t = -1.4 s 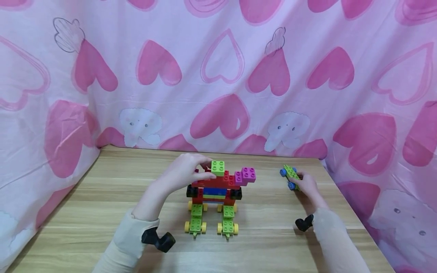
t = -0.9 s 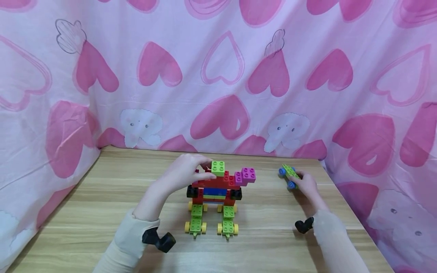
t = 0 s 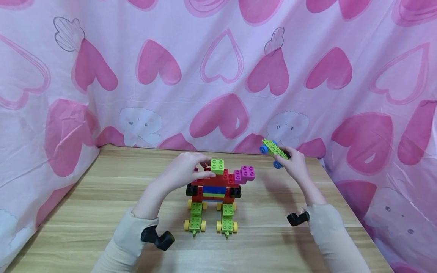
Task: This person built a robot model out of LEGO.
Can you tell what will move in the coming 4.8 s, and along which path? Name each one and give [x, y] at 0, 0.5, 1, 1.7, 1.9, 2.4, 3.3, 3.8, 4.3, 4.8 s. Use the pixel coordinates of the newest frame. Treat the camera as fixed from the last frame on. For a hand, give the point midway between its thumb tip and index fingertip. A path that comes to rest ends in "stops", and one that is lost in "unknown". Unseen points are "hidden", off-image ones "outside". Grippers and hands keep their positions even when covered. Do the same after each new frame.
green LEGO car base with blue wheels: [275, 151] [258, 140] [231, 143] [218, 159] stops
left hand: [215, 170] [212, 162] [208, 145] [212, 154] [212, 157] [212, 158] [210, 158] stops
right hand: [278, 150] [260, 139] [232, 143] [217, 158] [217, 159] [217, 161] [216, 161] [216, 161] [216, 162] [216, 158]

